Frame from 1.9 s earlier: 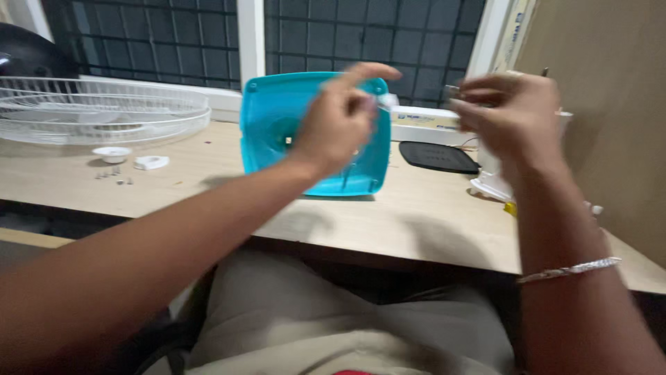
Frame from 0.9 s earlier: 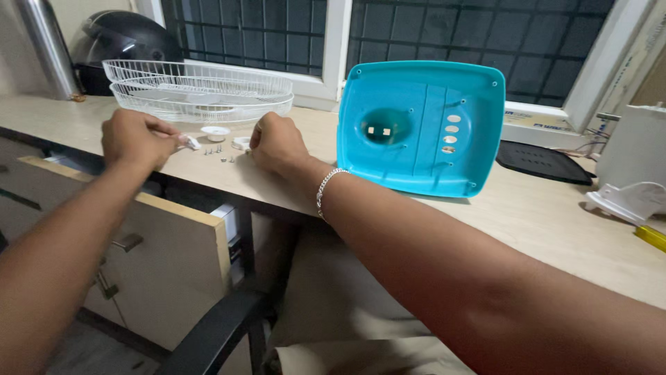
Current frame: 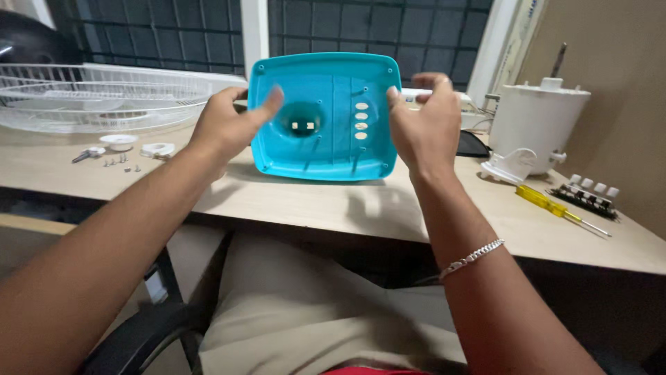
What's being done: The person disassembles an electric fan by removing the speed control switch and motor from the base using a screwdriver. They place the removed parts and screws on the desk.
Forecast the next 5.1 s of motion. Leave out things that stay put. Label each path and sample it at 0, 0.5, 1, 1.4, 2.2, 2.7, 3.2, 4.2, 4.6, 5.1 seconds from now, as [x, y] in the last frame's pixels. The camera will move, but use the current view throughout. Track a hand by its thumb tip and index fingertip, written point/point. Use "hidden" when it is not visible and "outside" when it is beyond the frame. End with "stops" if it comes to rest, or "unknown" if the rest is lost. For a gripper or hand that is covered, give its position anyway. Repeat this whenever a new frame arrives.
teal fan base: [325, 117] [347, 88] [427, 65] [446, 89] [462, 114] [487, 119] [499, 111] stops
white capacitor with wires: hidden hidden [392, 149] [392, 149] [392, 149] [392, 149] [380, 114] [439, 72] [408, 140] [388, 136]
left hand: [281, 100]/[255, 99] [290, 116]/[283, 101] [372, 79]/[386, 51] [409, 109]/[399, 84] [422, 121]/[405, 112] [428, 143]/[413, 131] [395, 119]/[392, 110] [411, 108]/[403, 96] [379, 145]/[374, 136] [395, 118]/[386, 118]
right hand: [392, 90]/[418, 77] [428, 61]/[405, 100] [490, 16]/[474, 56] [482, 86]/[473, 92] [463, 104]/[469, 109] [454, 111]/[458, 115] [437, 114]/[435, 112] [451, 71]/[449, 72] [411, 131]/[414, 129] [406, 134]/[411, 126]

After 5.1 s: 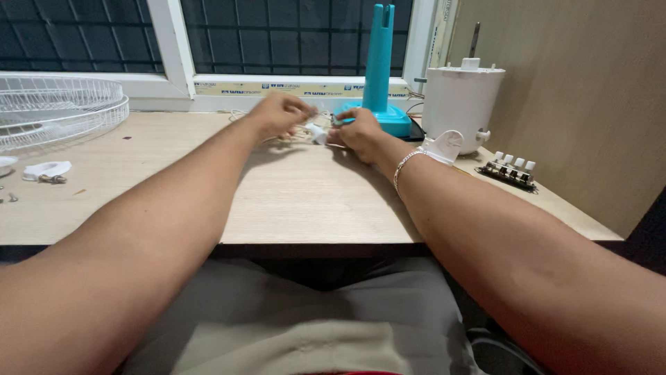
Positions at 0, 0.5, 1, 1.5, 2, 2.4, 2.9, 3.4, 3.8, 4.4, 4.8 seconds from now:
white fan motor: [461, 107] [461, 107] [457, 109] [371, 59] [306, 100] [302, 101] [297, 101] [294, 97] [291, 96] [285, 100] [282, 109]
left hand: [315, 114]/[307, 115] [307, 133]/[293, 133] [286, 115]/[284, 110] [322, 113]/[298, 93] [307, 140]/[296, 106] [305, 142]/[291, 107] [299, 137]/[288, 103] [295, 144]/[282, 91] [292, 130]/[285, 90] [235, 72]/[279, 87] [248, 88]/[272, 91]
right hand: [329, 131]/[335, 121] [431, 25]/[507, 6] [432, 93]/[525, 54] [355, 46]/[423, 30] [293, 100]/[345, 73] [289, 106]/[338, 73] [297, 97]/[338, 67] [294, 120]/[328, 71] [288, 120]/[323, 70] [285, 150]/[316, 76] [288, 158]/[308, 85]

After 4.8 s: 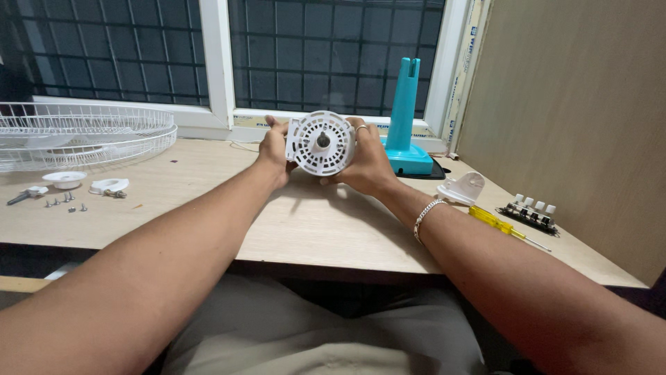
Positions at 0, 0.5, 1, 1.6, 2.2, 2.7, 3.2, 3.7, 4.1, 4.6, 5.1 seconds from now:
white fan motor: [322, 143] [315, 158] [306, 162] [293, 160] stops
yellow screwdriver: [502, 226] [502, 226] hidden hidden hidden [443, 229] [344, 137] [327, 166] [324, 171] [323, 163] [324, 163]
left hand: [287, 122]/[306, 125] [283, 124]/[308, 123] [264, 124]/[274, 140] [277, 167]/[269, 137] [270, 182]/[253, 149] [276, 184]/[254, 147] [279, 190]/[252, 142] [280, 194]/[252, 140] [283, 193]/[248, 125] [281, 194]/[261, 128] [283, 191]/[263, 127]
right hand: [319, 184]/[341, 123] [335, 182]/[340, 137] [358, 158]/[350, 138] [463, 215]/[465, 213] [464, 214]/[467, 207] [439, 217]/[429, 198] [361, 119]/[367, 129] [343, 158]/[346, 158] [328, 156]/[338, 173] [330, 155]/[335, 166] [327, 155]/[337, 164]

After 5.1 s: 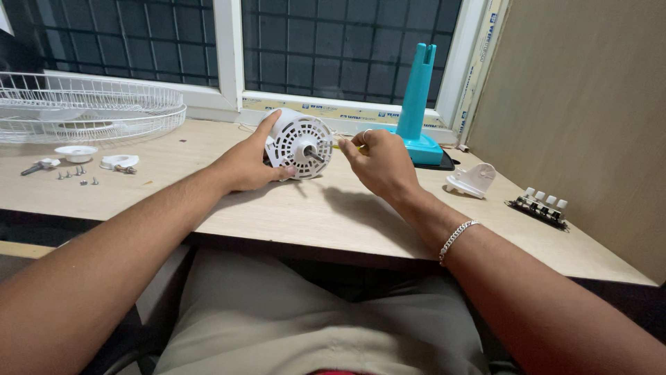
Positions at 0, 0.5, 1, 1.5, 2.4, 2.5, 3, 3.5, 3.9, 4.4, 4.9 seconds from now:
yellow screwdriver: [341, 147] [345, 148] [347, 149] [345, 150] [343, 151] [342, 151] [337, 147] [327, 147] [334, 148] stops
left hand: [294, 176]/[276, 111] [288, 172]/[278, 110] [289, 173]/[279, 109] [285, 173]/[277, 110] [303, 171]/[262, 113] stops
right hand: [341, 142]/[350, 151] [331, 149]/[336, 140] [328, 139]/[343, 152] [326, 148]/[339, 153] [325, 141]/[340, 156] [325, 143]/[339, 157] [322, 146]/[334, 150] [321, 151]/[329, 149] [316, 147]/[331, 147] [323, 150]/[325, 145] [322, 153]/[323, 144]

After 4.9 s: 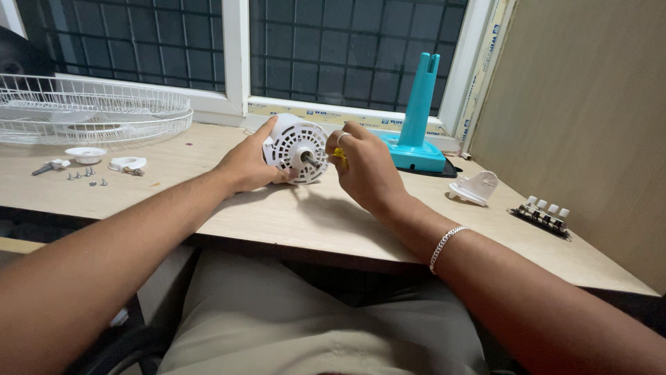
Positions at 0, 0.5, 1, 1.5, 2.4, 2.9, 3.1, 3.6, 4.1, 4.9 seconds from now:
yellow screwdriver: [338, 153] [332, 153] [339, 153] [340, 152] [342, 151] [348, 151] [345, 151] [349, 151] [344, 149] [346, 139]
right hand: [328, 158]/[329, 149] [327, 156]/[330, 152] [329, 157]/[326, 144] [327, 154]/[336, 150] [332, 155]/[337, 147] [329, 153]/[340, 145] [331, 153]/[337, 144] [326, 156]/[341, 139] [337, 155]/[332, 140] [343, 146]/[335, 136]

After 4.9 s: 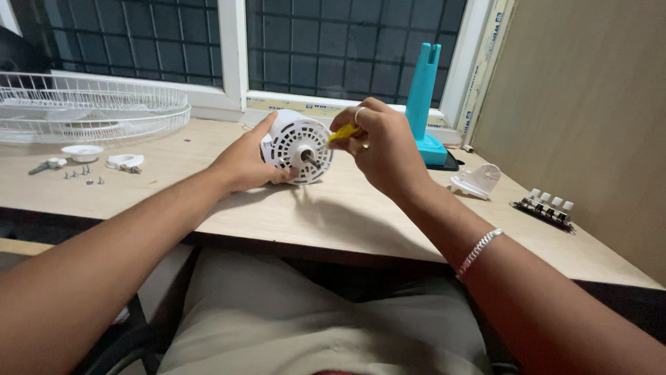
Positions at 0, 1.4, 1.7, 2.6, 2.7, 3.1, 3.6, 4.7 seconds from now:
white fan motor: [298, 148] [306, 157] stops
yellow screwdriver: [343, 132] [368, 154] [369, 152] [365, 154] [365, 152] [361, 153] stops
left hand: [294, 181]/[271, 112] [305, 197]/[273, 118] stops
right hand: [340, 139]/[332, 129] [367, 162]/[370, 135] [368, 159]/[377, 107] [369, 163]/[372, 125] [371, 162]/[375, 121] [368, 160]/[366, 127] [362, 165]/[358, 126] [361, 164]/[356, 128]

